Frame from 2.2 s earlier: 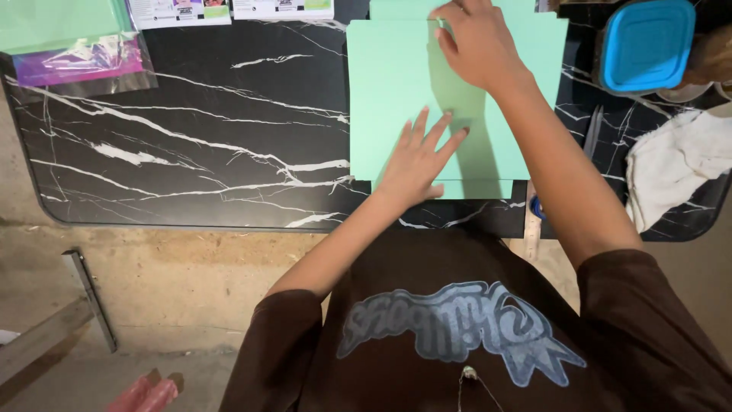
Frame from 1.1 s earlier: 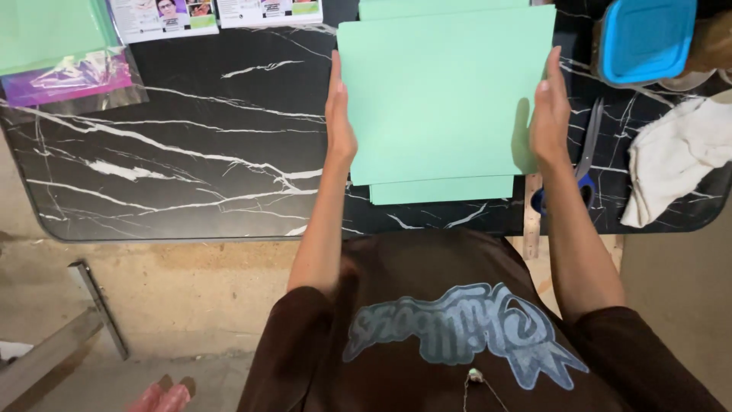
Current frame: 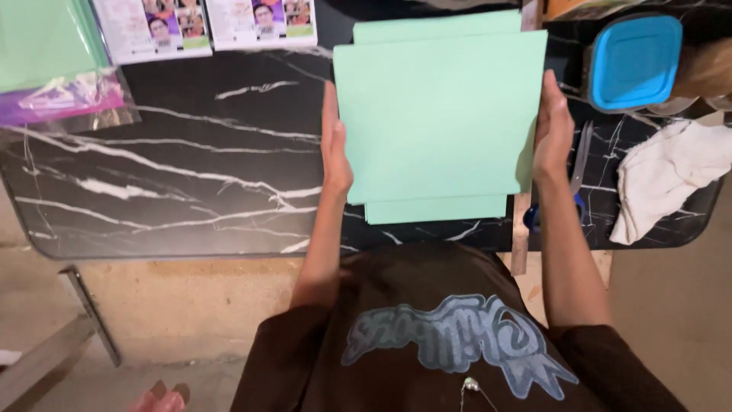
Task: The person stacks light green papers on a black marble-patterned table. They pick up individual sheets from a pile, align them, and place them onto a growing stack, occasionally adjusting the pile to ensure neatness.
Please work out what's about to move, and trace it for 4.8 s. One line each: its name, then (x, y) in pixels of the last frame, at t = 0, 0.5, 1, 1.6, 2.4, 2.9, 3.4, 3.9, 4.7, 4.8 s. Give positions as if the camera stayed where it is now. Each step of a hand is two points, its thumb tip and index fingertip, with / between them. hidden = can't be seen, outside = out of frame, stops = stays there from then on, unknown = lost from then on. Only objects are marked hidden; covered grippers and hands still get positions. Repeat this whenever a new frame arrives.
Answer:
criss-crossed stack of light green paper: (438, 118) (429, 117) (429, 117) (417, 107) (423, 110) (421, 109) (411, 104) (397, 111) (443, 106) (450, 109)
left hand: (335, 119)/(325, 84) (333, 122)/(318, 90) (347, 168)/(313, 110) (345, 191)/(335, 127) (405, 56)/(410, 37) (409, 49)/(413, 36) (305, 120)/(301, 96) (297, 142)/(289, 110) (213, 175)/(220, 156) (206, 172)/(213, 153)
right hand: (560, 98)/(550, 73) (574, 111)/(578, 83) (502, 155)/(545, 108) (480, 178)/(500, 138) (409, 210)/(394, 210) (409, 204)/(393, 208) (505, 136)/(520, 117) (497, 133)/(502, 110) (401, 184)/(425, 146) (410, 183)/(434, 144)

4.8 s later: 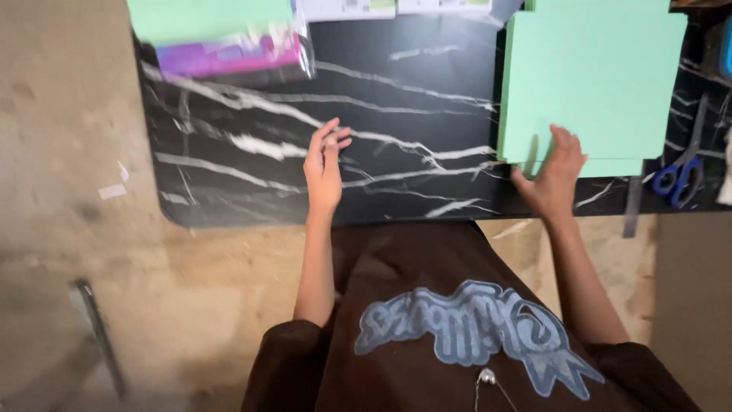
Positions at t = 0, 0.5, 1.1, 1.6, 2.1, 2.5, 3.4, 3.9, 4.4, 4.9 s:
criss-crossed stack of light green paper: (589, 86) (572, 91) (577, 79) (581, 80) (539, 53) stops
clear plastic pack of green paper: (217, 30) (217, 30) (217, 30) (217, 30) (217, 30) outside (194, 48) (220, 59) (191, 58) (133, 43)
left hand: (330, 136)/(336, 119) (267, 77)/(242, 39) (250, 69)/(224, 37) (251, 67)/(223, 36) (200, 45)/(189, 32) (205, 25)/(224, 30) (297, 157)/(300, 135) (321, 167)/(307, 127) (252, 156)/(246, 123) (310, 219)/(321, 214)
right hand: (514, 165)/(555, 124) (498, 170)/(544, 139) (494, 118)/(535, 85) (497, 112)/(536, 85) (444, 113)/(487, 78) (422, 131)/(443, 102) (339, 180)/(346, 136) (329, 140)/(332, 92) (357, 100)/(346, 78) (384, 168)/(377, 107)

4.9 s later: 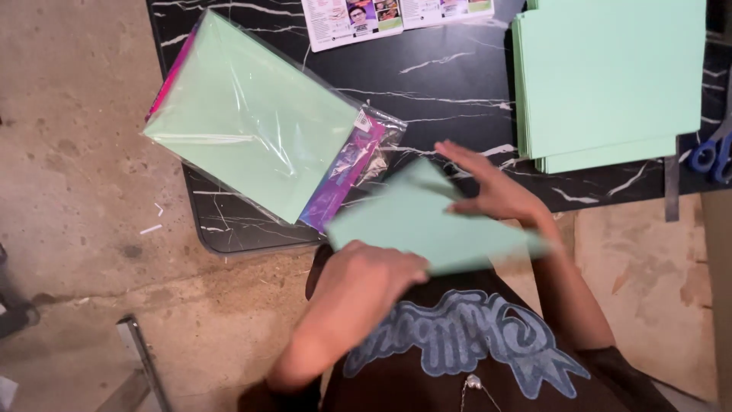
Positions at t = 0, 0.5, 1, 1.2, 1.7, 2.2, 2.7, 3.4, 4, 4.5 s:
bunch of light green sheets: (429, 223) (457, 169) (487, 132) (483, 136) (487, 130) (492, 137) (522, 40) (506, 131) (515, 124) (514, 120)
light green paper sheet: hidden hidden hidden hidden hidden (331, 180) (540, 171) hidden hidden hidden
left hand: (406, 275)/(414, 268) (390, 109)/(385, 91) (297, 193)/(262, 176) (276, 196)/(257, 173) (263, 202)/(251, 181) (361, 223)/(371, 195) (492, 58)/(504, 32) (353, 106)/(342, 77) (266, 201)/(253, 172) (392, 180)/(387, 152)
right hand: (453, 205)/(439, 148) (522, 206)/(507, 162) (540, 163)/(539, 146) (541, 165)/(541, 145) (540, 146)/(537, 149) (546, 148)/(557, 136) (575, 134)/(564, 113) (566, 127)/(581, 96) (574, 124)/(590, 93) (574, 123)/(589, 92)

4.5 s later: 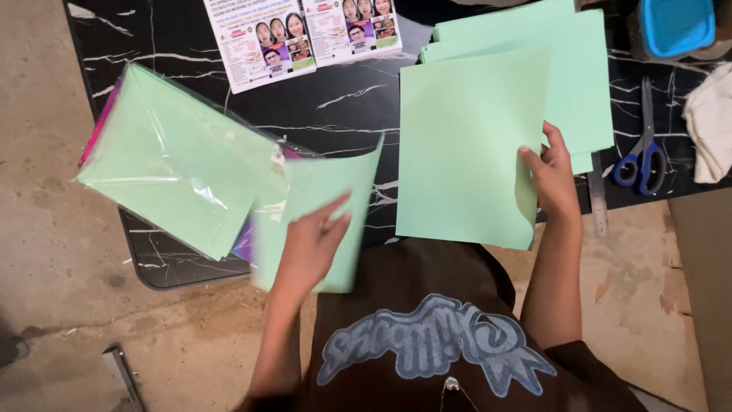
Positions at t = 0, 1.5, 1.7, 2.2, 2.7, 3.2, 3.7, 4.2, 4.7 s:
bunch of light green sheets: (469, 149) (438, 107) (415, 136) (426, 125) (460, 116) (486, 113) (502, 116) (498, 109) (436, 146)
light green paper sheet: hidden hidden hidden hidden hidden hidden hidden (404, 170) (428, 144)
left hand: (348, 214)/(345, 187) (377, 154)/(363, 113) (364, 168)/(369, 130) (346, 141)/(340, 124) (274, 195)/(262, 184) (254, 218)/(230, 208) (265, 230)/(258, 223) (379, 126)/(387, 111) (370, 136)/(344, 126)
right hand: (521, 151)/(533, 122) (470, 164)/(479, 117) (460, 180)/(461, 129) (445, 159)/(448, 147) (500, 148)/(503, 138) (523, 152)/(525, 134) (532, 154)/(535, 136) (502, 166)/(500, 158) (476, 161)/(472, 151)

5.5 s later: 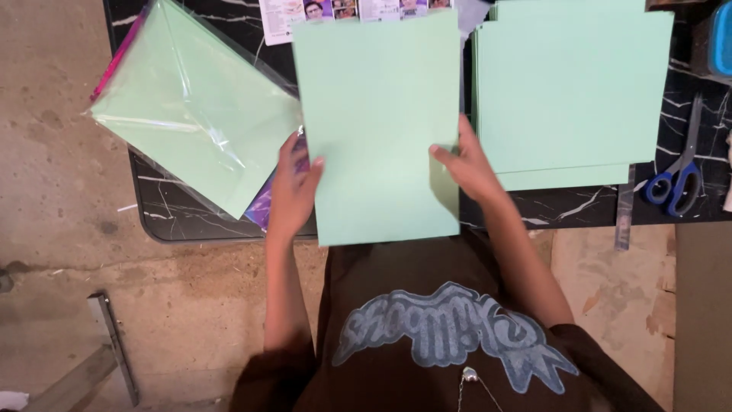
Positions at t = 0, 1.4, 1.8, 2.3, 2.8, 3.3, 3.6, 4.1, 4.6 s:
bunch of light green sheets: (383, 128) (389, 147) (382, 108) (380, 97) (385, 119) (395, 88) (327, 77) (388, 136) (394, 138)
light green paper sheet: hidden (259, 176) (379, 179) (417, 197) (443, 235) (469, 267) (422, 147) (387, 151) hidden
left hand: (321, 162)/(300, 136) (232, 223)/(226, 214) (392, 245)/(396, 238) (421, 276)/(424, 271) (402, 321)/(413, 326) (399, 360)/(406, 372) (372, 253)/(376, 245) (351, 231)/(367, 223) (282, 201)/(275, 187)
right hand: (431, 148)/(441, 110) (434, 162)/(436, 131) (431, 159)/(435, 129) (456, 134)/(428, 153) (449, 145)/(422, 148) (467, 139)/(434, 141) (480, 132)/(445, 133) (432, 158)/(434, 137) (438, 156)/(438, 135)

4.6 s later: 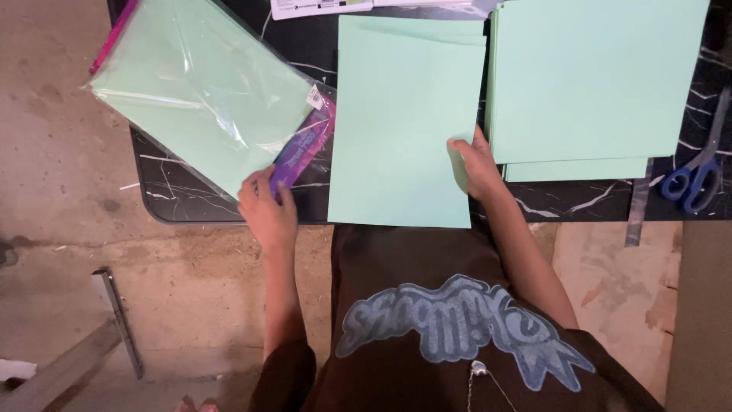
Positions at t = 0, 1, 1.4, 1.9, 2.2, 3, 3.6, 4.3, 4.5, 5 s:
bunch of light green sheets: (405, 121) (415, 119) (437, 117) (409, 121) (409, 123) (408, 119) (410, 112) (407, 116) (404, 117) (431, 111)
light green paper sheet: hidden (321, 187) (359, 154) (414, 124) hidden hidden hidden hidden hidden hidden
light green paper sheet: hidden hidden hidden hidden hidden hidden (354, 200) (408, 130) hidden hidden
left hand: (288, 185)/(280, 169) (309, 213)/(301, 206) (392, 80)/(377, 39) (372, 70)/(355, 50) (282, 165)/(273, 146) (260, 181)/(254, 176) (362, 127)/(335, 58) (387, 79)/(384, 65) (292, 154)/(281, 138) (263, 172)/(238, 154)
right hand: (451, 142)/(451, 120) (452, 141)/(450, 123) (450, 141)/(450, 118) (447, 137)/(452, 118) (448, 138)/(452, 121) (447, 138)/(450, 122) (441, 134)/(446, 110) (488, 109)/(454, 109) (457, 132)/(459, 120) (486, 126)/(491, 99)

